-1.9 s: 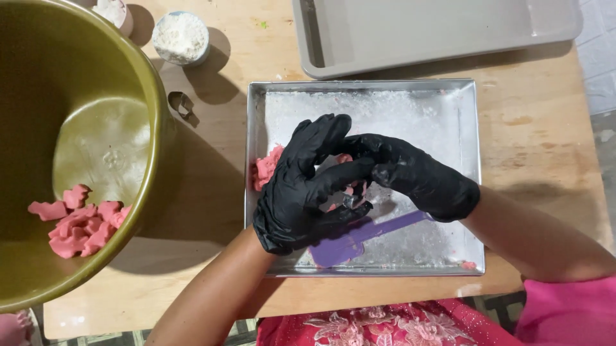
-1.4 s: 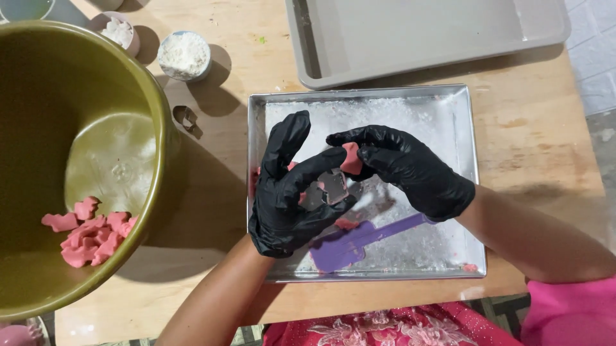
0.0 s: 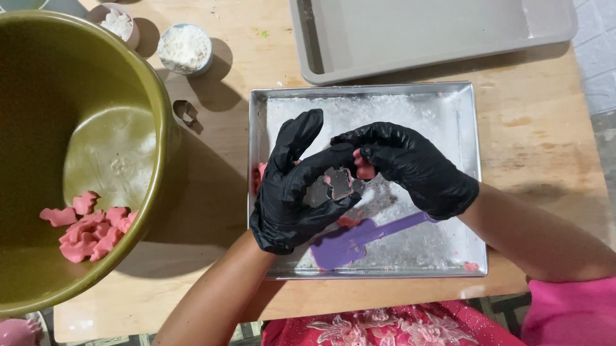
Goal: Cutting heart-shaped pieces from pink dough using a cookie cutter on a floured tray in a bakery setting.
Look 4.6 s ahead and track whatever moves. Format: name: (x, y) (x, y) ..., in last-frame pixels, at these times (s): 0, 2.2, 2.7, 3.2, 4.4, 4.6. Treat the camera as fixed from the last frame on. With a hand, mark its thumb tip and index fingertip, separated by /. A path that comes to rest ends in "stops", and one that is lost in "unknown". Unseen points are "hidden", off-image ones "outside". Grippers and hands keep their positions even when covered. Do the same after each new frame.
metal cookie cutter: (338, 183) (336, 181) (336, 181) (330, 180) (281, 156) (286, 160)
left hand: (359, 189)/(345, 140) (354, 192)/(342, 143) (352, 193)/(342, 144) (346, 191)/(333, 147) (308, 162)/(273, 124) (312, 164)/(276, 125)

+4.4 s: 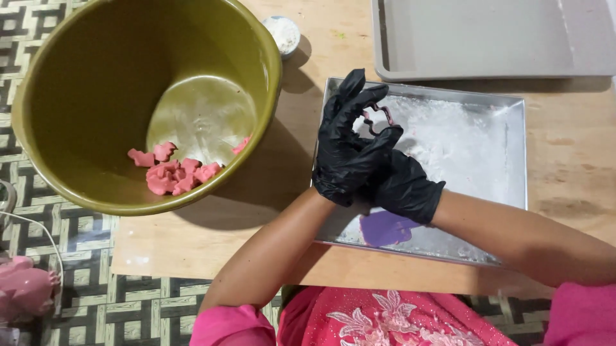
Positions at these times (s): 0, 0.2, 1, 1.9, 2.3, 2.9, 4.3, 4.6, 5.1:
metal cookie cutter: (377, 119) (382, 122) (393, 124) (360, 125) (358, 121) (361, 123) (357, 123) stops
pink dough scrap lump: hidden hidden hidden (394, 175) (364, 175) (389, 186) hidden (420, 122) (437, 120)
left hand: (400, 127)/(379, 90) (404, 129)/(384, 89) (416, 135)/(402, 93) (384, 136)/(368, 95) (379, 131)/(363, 93) (376, 133)/(364, 99) (377, 132)/(366, 98) (378, 131)/(361, 96) (372, 131)/(357, 97)
right hand: (344, 175)/(354, 161) (343, 175)/(352, 162) (364, 200)/(366, 188) (381, 173)/(368, 158) (370, 186)/(358, 173) (392, 192)/(368, 181) (379, 173)/(368, 149) (403, 141)/(391, 115) (408, 123)/(401, 122)

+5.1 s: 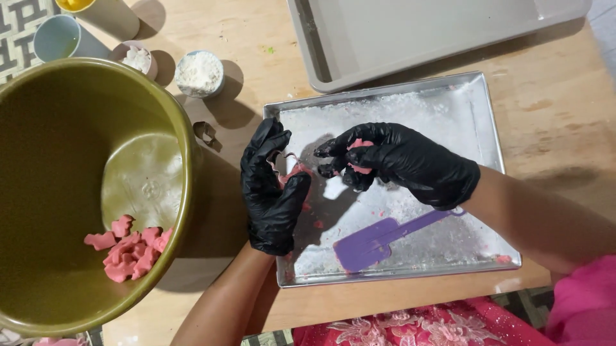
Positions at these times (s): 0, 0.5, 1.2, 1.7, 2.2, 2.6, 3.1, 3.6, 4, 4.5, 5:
pink dough scrap lump: (361, 156) (362, 152) (364, 148) (361, 159) (359, 166) (367, 171) (368, 162) (355, 173) (357, 178) (359, 183) (361, 192)
right hand: (343, 151)/(336, 150) (360, 160)/(367, 182) (353, 136)/(342, 142) (351, 162)/(337, 153) (345, 182)/(333, 165) (349, 192)/(337, 177) (346, 167)/(331, 161) (344, 180)/(332, 170) (351, 190)/(356, 207) (339, 199)/(333, 188) (347, 203)/(336, 206)

